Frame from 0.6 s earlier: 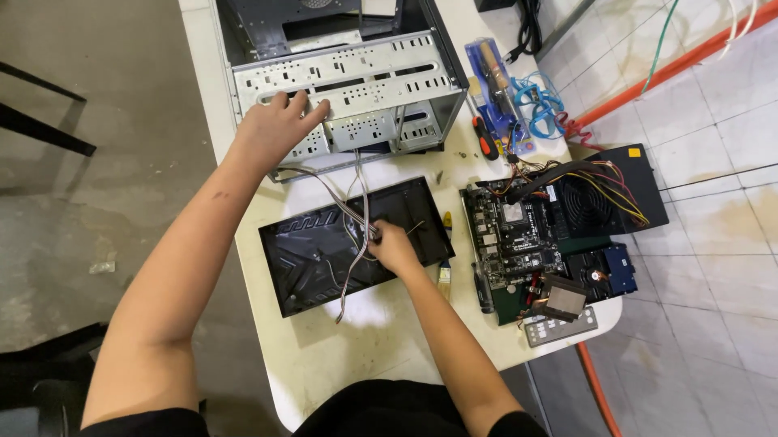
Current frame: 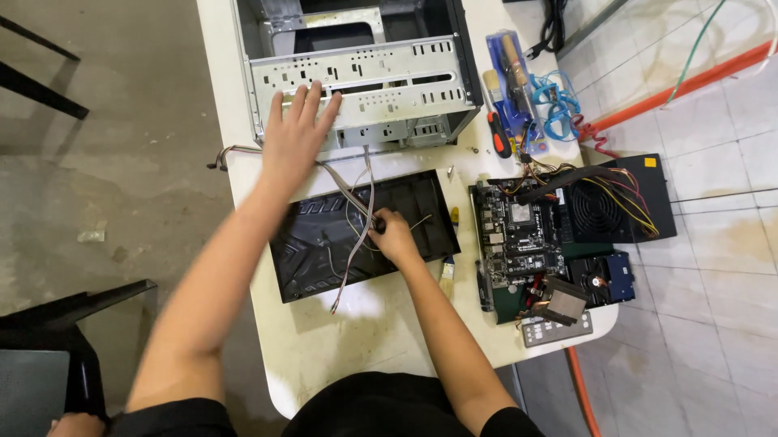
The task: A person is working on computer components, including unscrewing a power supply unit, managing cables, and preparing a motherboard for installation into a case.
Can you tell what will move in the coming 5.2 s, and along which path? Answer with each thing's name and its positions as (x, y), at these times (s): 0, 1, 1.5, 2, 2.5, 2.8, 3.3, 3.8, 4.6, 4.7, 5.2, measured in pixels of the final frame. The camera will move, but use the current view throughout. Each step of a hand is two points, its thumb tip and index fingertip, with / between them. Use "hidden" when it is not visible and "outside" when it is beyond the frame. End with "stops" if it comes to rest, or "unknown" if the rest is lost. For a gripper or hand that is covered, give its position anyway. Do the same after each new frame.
open metal computer case: (355, 73) (385, 225) (377, 177) (371, 137) (366, 104) (366, 82) (368, 132) (370, 218) (374, 224) stops
black plastic front panel with wires: (362, 235) (365, 235) (364, 242) (369, 252) (368, 246) (371, 249) (375, 272) (382, 308) (387, 302) stops
left hand: (320, 133)/(338, 103) (298, 222)/(302, 214) (343, 240)/(343, 234) (301, 250)/(296, 245) (308, 256)/(295, 245) (361, 306)/(353, 267) (363, 321)/(357, 292) (377, 325)/(374, 305) (394, 332)/(394, 328) (394, 330)/(392, 327) (392, 358)/(384, 331)
right hand: (368, 233)/(373, 217) (381, 349)/(375, 324) unknown

